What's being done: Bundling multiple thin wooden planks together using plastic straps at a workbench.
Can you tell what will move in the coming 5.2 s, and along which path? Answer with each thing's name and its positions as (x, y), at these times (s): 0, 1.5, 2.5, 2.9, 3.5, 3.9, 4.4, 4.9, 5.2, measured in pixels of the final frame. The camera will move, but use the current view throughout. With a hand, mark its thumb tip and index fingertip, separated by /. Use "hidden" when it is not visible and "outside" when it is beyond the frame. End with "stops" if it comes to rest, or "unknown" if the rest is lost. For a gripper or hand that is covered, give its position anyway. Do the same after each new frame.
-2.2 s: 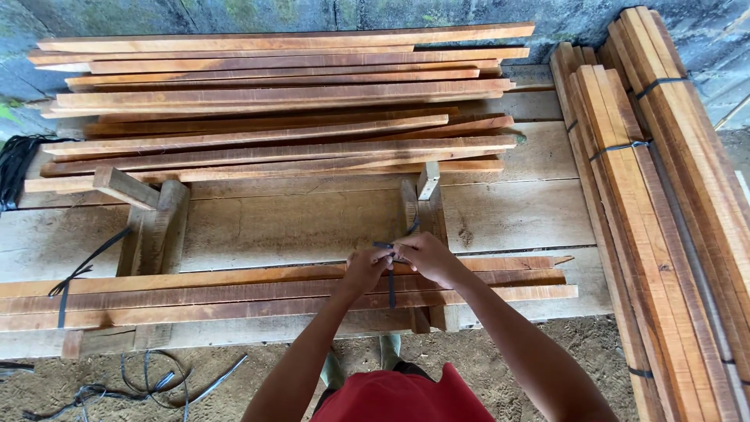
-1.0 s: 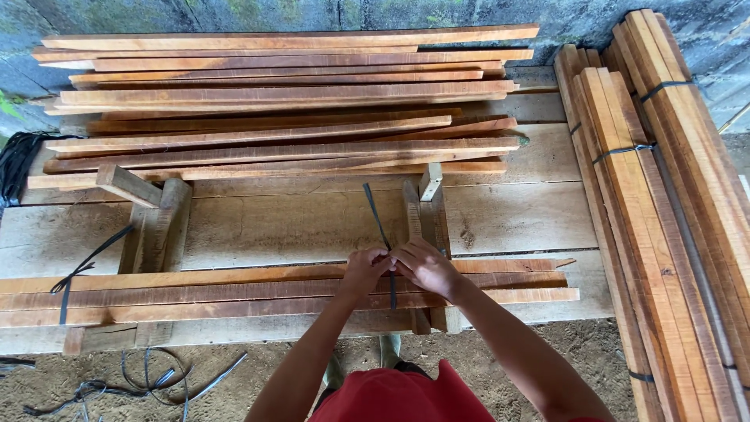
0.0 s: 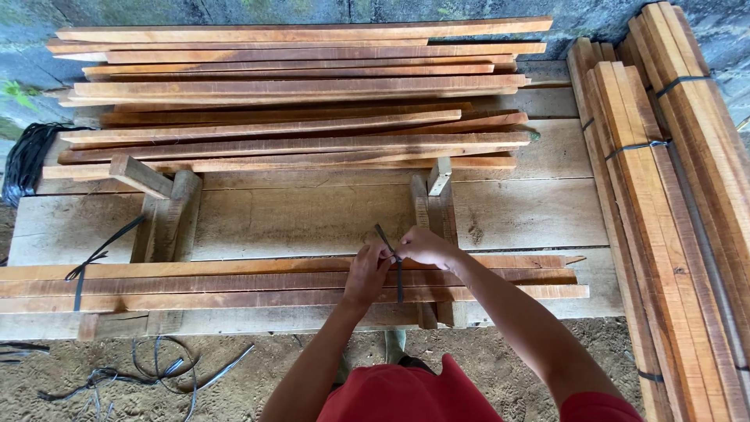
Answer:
strapped bundle of wooden planks: (287, 287) (300, 282) (242, 293) (247, 288) (241, 269) (237, 245) (251, 242) (262, 247) (256, 264)
black plastic strap: (396, 259) (403, 242) (319, 266) stops
left hand: (393, 259)/(388, 256) (399, 272)/(395, 280) (215, 312)/(195, 259) (218, 315)/(209, 262) (216, 287)/(219, 245) (219, 244)/(198, 230) (245, 259)/(247, 224) (200, 260)/(196, 225) (198, 280)/(192, 249)
right hand: (397, 254)/(408, 260) (385, 220)/(392, 223) (305, 312)/(319, 260) (321, 314)/(327, 258) (299, 287)/(325, 244) (314, 246)/(338, 224) (303, 260)/(295, 216) (347, 260)/(349, 226) (345, 279)/(347, 244)

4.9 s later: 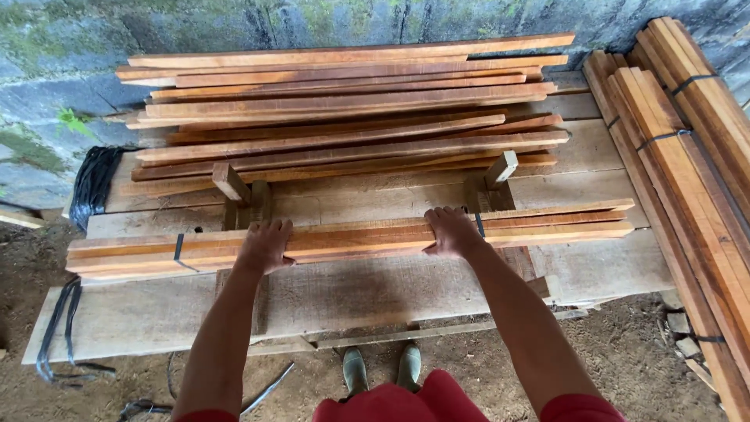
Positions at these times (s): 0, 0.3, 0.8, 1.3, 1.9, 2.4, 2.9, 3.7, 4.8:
strapped bundle of wooden planks: (354, 241) (353, 257) (351, 257) (356, 236) (352, 238) (353, 238) (356, 236) (355, 232) (358, 243)
left hand: (289, 261)/(286, 228) (291, 280)/(286, 249) (285, 287)/(303, 233) (303, 278)/(298, 220) (350, 252)/(368, 222) (288, 258)/(312, 230) (290, 259)/(315, 224) (316, 263)/(312, 216) (315, 268)/(307, 230)
right hand: (429, 250)/(429, 219) (433, 266)/(431, 234) (421, 266)/(415, 220) (413, 242)/(423, 204) (398, 248)/(377, 216) (444, 245)/(431, 211) (448, 243)/(435, 207) (432, 243)/(436, 205) (431, 256)/(438, 220)

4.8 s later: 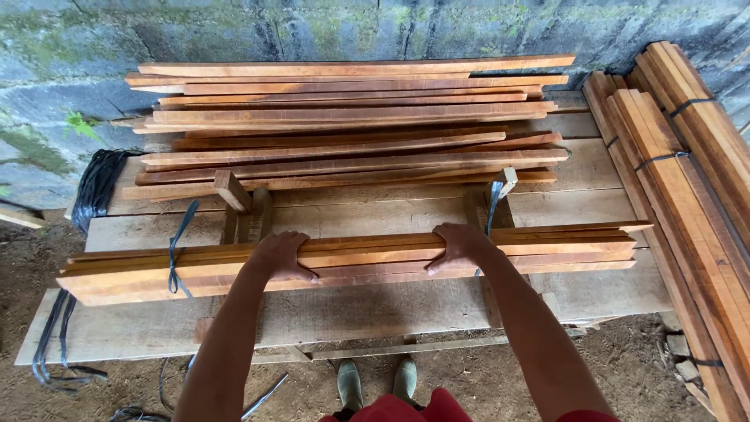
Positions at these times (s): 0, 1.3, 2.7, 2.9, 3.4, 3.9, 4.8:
strapped bundle of wooden planks: (357, 259) (353, 247) (355, 214) (378, 216) (565, 232) (699, 271) (735, 238)
left hand: (313, 283)/(307, 244) (308, 262)/(304, 264) (282, 209)/(279, 202) (315, 195)/(317, 184) (500, 184)/(478, 190) (634, 213)/(607, 219) (687, 185)/(658, 199)
right hand: (430, 274)/(437, 238) (419, 239)/(433, 223) (395, 196)/(432, 225) (433, 200)/(468, 236) (640, 253)/(647, 229) outside/(741, 328) outside

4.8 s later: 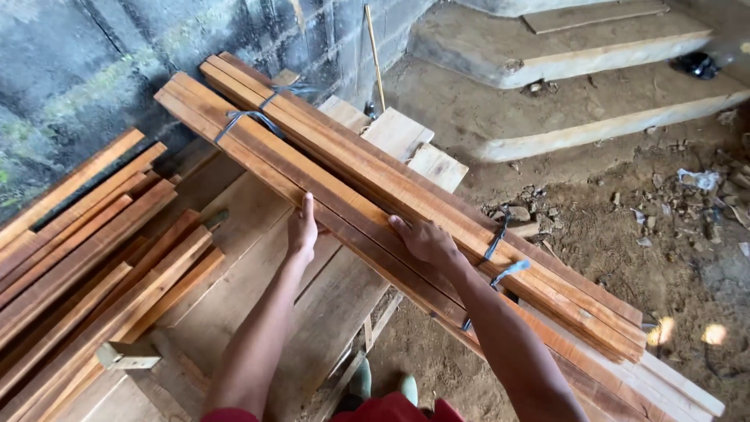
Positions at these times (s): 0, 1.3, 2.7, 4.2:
strapped bundle of wooden planks: (357, 223) (346, 207) (282, 158) (282, 158)
left hand: (304, 196)/(311, 210) (344, 209)/(303, 193) (321, 288)/(304, 258) outside
right hand: (390, 221)/(412, 247) (357, 249)/(358, 198) (342, 275)/(338, 234) outside

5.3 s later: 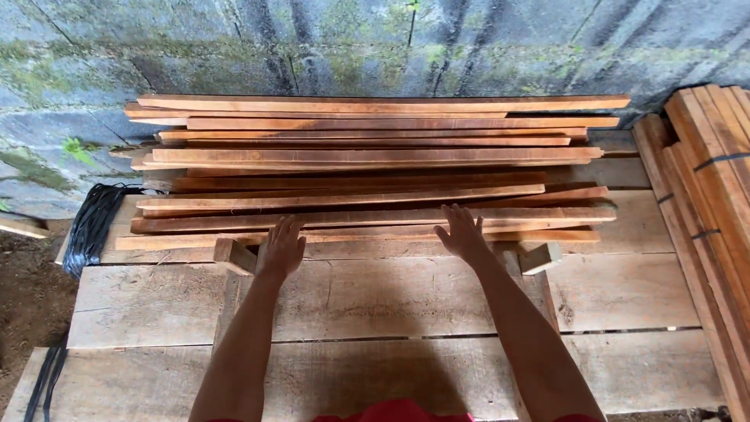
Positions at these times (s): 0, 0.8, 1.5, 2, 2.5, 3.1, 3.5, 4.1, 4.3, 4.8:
thin reddish-brown wooden plank: (373, 218) (365, 215) (353, 237) (354, 289) (361, 282) (360, 319) (370, 379) (386, 402) (383, 401) (380, 404)
left hand: (303, 240)/(304, 224) (307, 224)/(302, 207) (288, 245)/(275, 223) (299, 299)/(291, 278) (303, 294)/(302, 275) (308, 325)/(305, 316) (299, 386)/(297, 376) (340, 402)/(337, 393) (387, 405)/(384, 391) (288, 409)/(278, 400)
right hand: (436, 228)/(443, 206) (433, 217)/(439, 201) (454, 243)/(466, 220) (449, 295)/(456, 276) (450, 291)/(451, 272) (454, 318)/(458, 311) (468, 383)/(473, 378) (443, 398)/(449, 392) (393, 406)/(396, 396) (497, 415)/(506, 395)

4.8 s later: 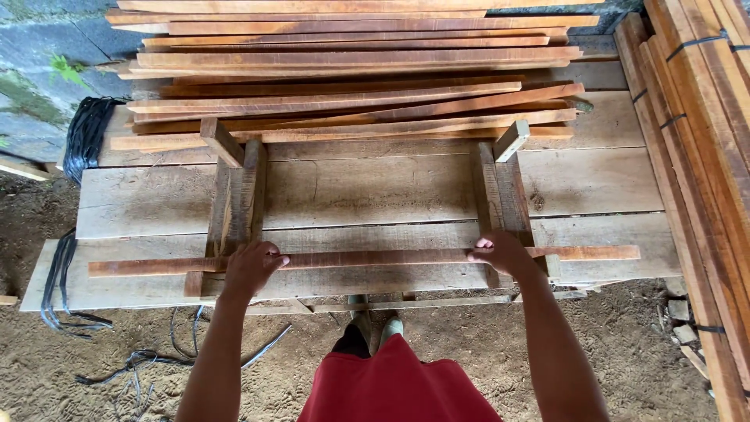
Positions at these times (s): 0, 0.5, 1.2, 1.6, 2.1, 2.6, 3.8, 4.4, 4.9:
thin light orange wooden plank: (348, 131) (348, 131) (348, 131) (348, 131) (348, 131) (347, 124) (350, 115) (354, 100) (331, 102)
left hand: (284, 261)/(276, 257) (287, 254)/(276, 256) (291, 226)/(281, 228) (291, 164)/(291, 154) (303, 145)/(299, 124) (289, 126)/(287, 119) (269, 121)/(266, 112) (294, 122)/(281, 104) (284, 114)/(272, 101)
right hand: (468, 262)/(478, 251) (466, 255)/(475, 250) (445, 196)/(457, 196) (421, 141)/(421, 131) (410, 133)/(412, 109) (421, 118)/(425, 113) (430, 116)/(438, 87) (348, 121)/(362, 110) (394, 149)/(407, 120)

